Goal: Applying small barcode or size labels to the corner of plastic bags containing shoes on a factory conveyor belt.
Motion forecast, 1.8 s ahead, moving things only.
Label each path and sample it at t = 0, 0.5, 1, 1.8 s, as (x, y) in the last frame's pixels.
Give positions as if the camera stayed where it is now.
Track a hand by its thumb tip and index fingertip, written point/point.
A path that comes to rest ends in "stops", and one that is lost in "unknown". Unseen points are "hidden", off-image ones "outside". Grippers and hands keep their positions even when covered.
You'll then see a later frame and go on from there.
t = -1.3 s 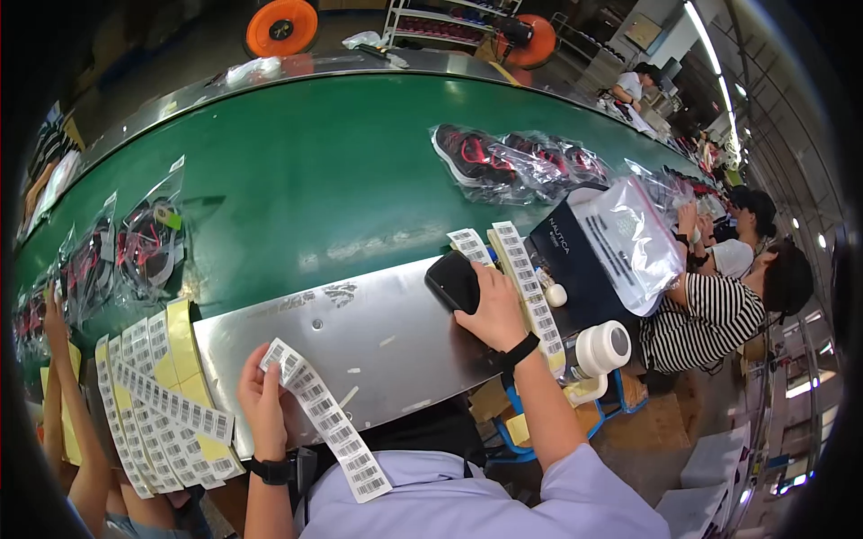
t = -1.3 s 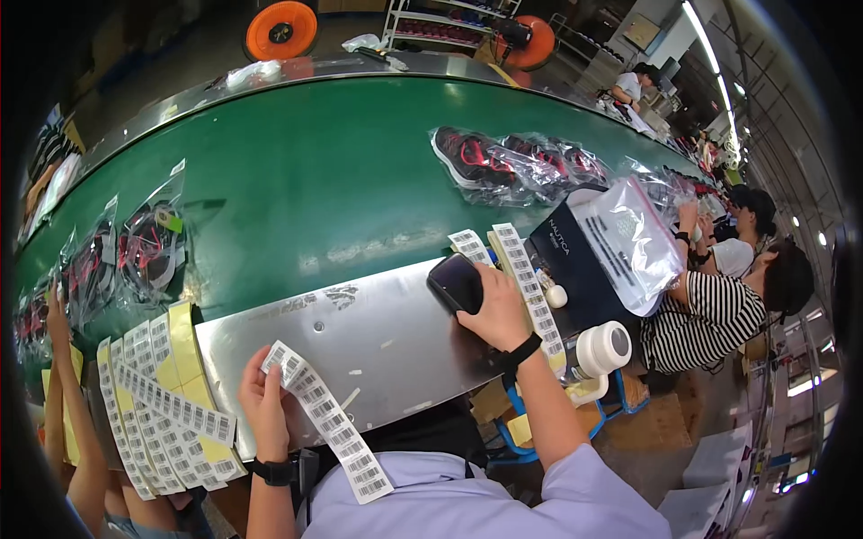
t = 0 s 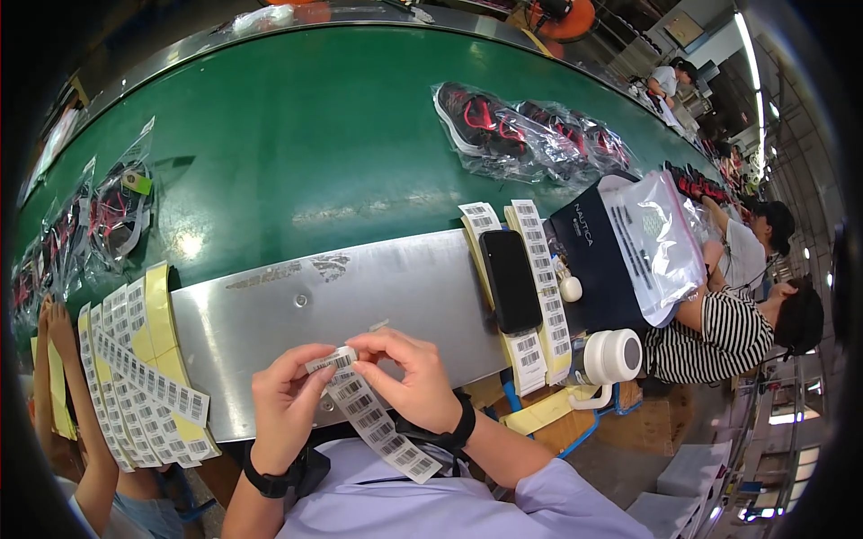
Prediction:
strip of barcode labels: (371, 419) (378, 413) (359, 422) (351, 399)
small barcode label: (329, 360) (342, 351) (342, 348) (475, 196)
left hand: (328, 370)/(328, 352) (339, 363)/(343, 344) (341, 368)/(337, 337) (302, 344)/(293, 316)
right hand: (361, 365)/(353, 345) (374, 347)/(368, 339) (364, 336)/(364, 332) (440, 273)/(478, 217)

